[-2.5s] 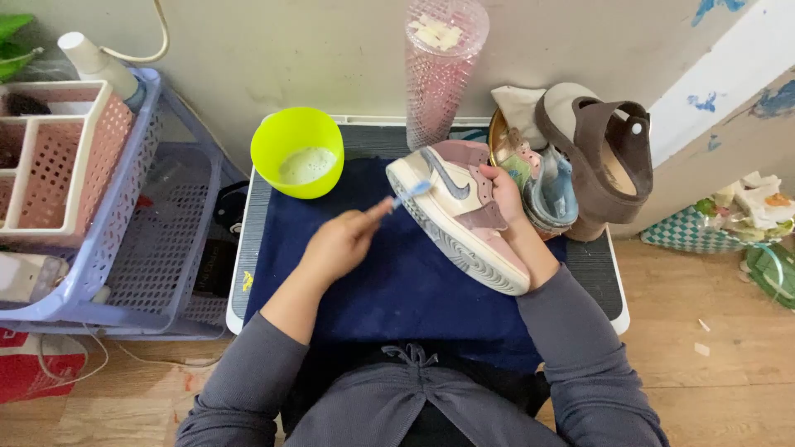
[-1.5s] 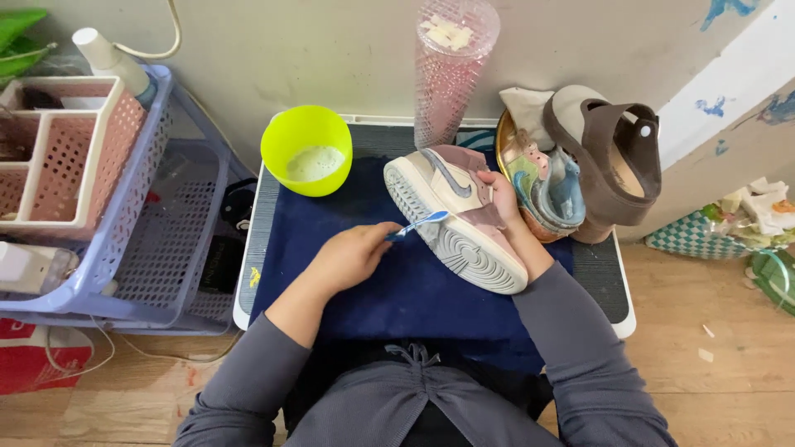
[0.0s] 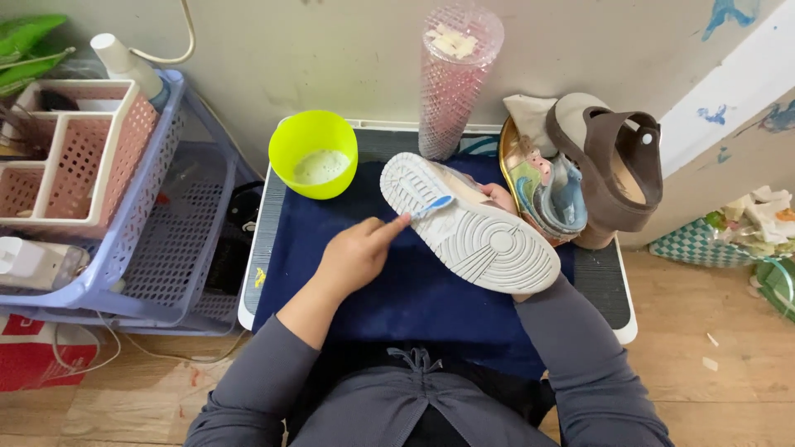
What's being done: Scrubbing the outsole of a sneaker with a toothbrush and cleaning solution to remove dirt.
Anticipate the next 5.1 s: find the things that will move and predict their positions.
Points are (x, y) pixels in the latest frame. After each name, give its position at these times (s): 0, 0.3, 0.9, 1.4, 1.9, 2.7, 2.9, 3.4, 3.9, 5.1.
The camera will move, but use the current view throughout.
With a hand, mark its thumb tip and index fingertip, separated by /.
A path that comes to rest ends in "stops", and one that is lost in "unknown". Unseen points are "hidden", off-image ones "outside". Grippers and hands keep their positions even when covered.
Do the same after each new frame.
pink and cream sneaker: (468, 226) (461, 224) (437, 216) (445, 214) stops
blue and white toothbrush: (427, 209) (398, 179) (405, 185) (428, 213) (419, 208) (408, 197) (420, 209) (396, 182) (401, 192) (446, 176)
left hand: (386, 238)/(406, 219) (374, 220)/(385, 195) (378, 224)/(389, 200) (387, 240)/(407, 221) (379, 237)/(400, 217) (373, 224)/(390, 206) (383, 233)/(398, 217) (371, 217)/(383, 196) (370, 222)/(384, 204) (400, 215)/(423, 188)

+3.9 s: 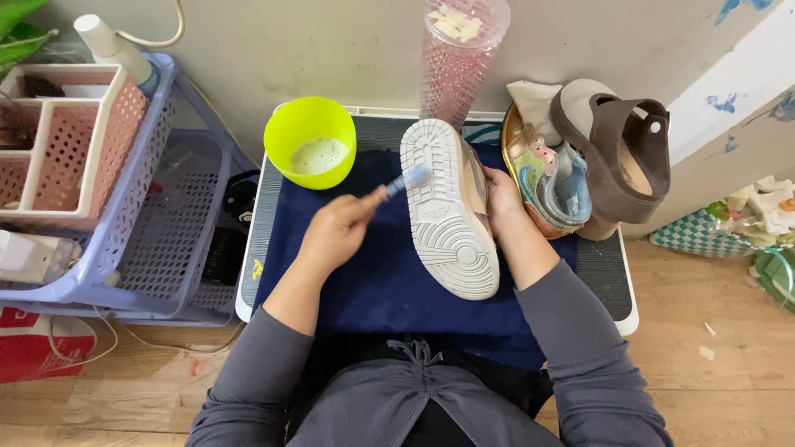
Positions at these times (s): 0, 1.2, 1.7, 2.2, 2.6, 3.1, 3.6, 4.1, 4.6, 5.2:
blue and white toothbrush: (402, 183) (449, 167) (412, 132) (404, 143) (409, 157) (400, 168) (415, 205) (408, 220) (395, 181) (402, 172)
left hand: (370, 213)/(385, 195) (402, 206)/(425, 179) (381, 184)/(398, 151) (372, 187)/(386, 158) (373, 194)/(391, 169) (363, 198)/(379, 178) (375, 224)/(393, 207) (371, 233)/(390, 218) (360, 208)/(374, 190) (368, 201)/(382, 181)

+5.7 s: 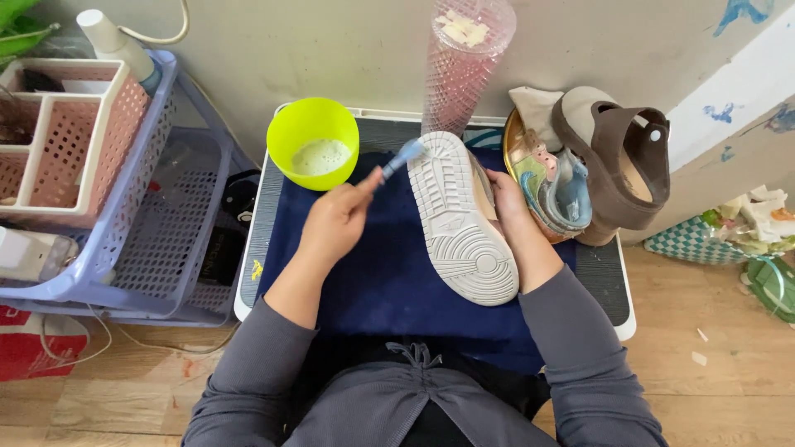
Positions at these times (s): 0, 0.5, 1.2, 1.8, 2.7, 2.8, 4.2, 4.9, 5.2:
blue and white toothbrush: (399, 161) (412, 173) (410, 183) (421, 230) (433, 214) (418, 188) (407, 215) (430, 221) (428, 199)
left hand: (368, 198)/(381, 175) (381, 206)/(394, 186) (374, 209)/(390, 189) (385, 243)/(404, 229) (387, 229)/(407, 213) (383, 219)/(399, 199) (363, 233)/(371, 228) (379, 238)/(398, 220) (380, 227)/(401, 208)

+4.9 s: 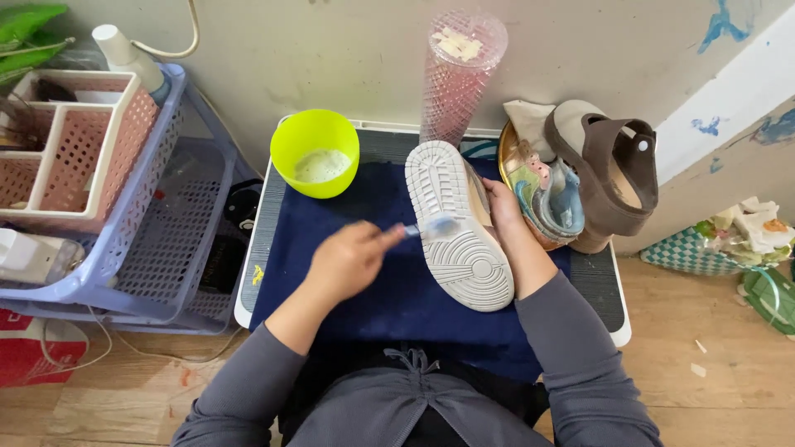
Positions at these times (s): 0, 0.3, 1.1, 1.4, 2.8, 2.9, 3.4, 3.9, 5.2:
blue and white toothbrush: (427, 227) (426, 205) (405, 223) (401, 227) (406, 179) (424, 212) (395, 176) (395, 176) (445, 157)
left hand: (378, 244)/(397, 226) (378, 233)/(400, 215) (366, 240)/(384, 227) (365, 243)/(382, 230) (374, 210)/(386, 191) (386, 229)/(403, 217) (369, 209)/(378, 189) (368, 214)/(381, 190) (403, 195)/(421, 170)

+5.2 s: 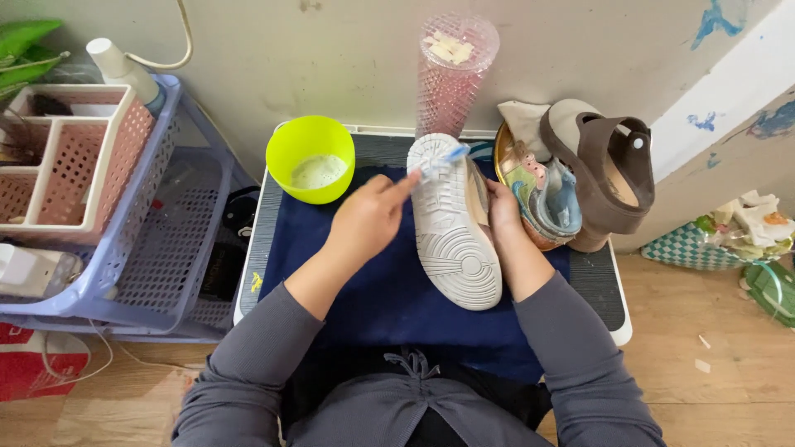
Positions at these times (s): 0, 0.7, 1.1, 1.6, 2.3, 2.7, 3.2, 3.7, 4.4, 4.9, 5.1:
blue and white toothbrush: (441, 161) (404, 148) (428, 170) (433, 180) (421, 187) (427, 214) (401, 167) (415, 212) (402, 239) (400, 234) (404, 243)
left hand: (400, 200)/(417, 175) (377, 192)/(388, 166) (390, 208)/(406, 185) (387, 209)/(409, 189) (380, 207)/(398, 193) (386, 225)/(404, 214) (369, 200)/(382, 181) (375, 226)/(390, 214) (365, 243)/(382, 233) (363, 240)/(378, 229) (369, 247)/(386, 238)

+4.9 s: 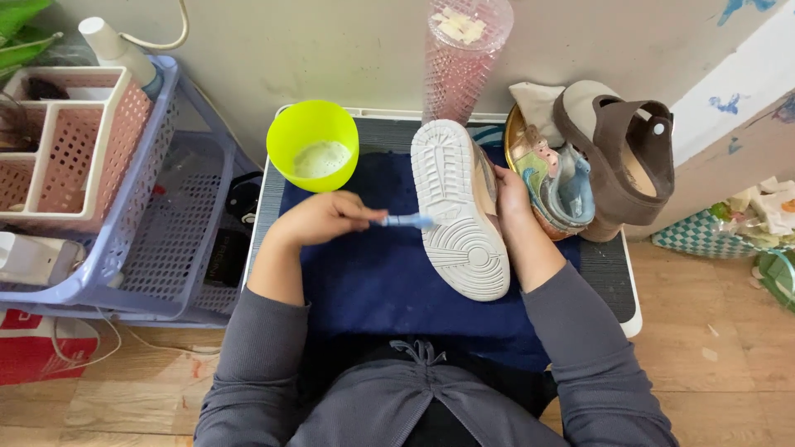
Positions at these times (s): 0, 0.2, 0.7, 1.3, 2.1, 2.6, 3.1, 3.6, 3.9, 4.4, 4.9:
blue and white toothbrush: (405, 221) (410, 230) (421, 249) (442, 223) (439, 204) (446, 209) (422, 206) (410, 249) (406, 243) (412, 255) (415, 209)
left hand: (367, 228)/(383, 216) (374, 234)/(391, 226) (385, 249)/(400, 243) (403, 233)/(417, 225) (399, 221)/(416, 209) (401, 226)/(422, 213) (382, 220)/(399, 209) (373, 249)/(391, 241) (371, 242)/(388, 234) (378, 253)/(395, 245) (379, 219)/(392, 208)

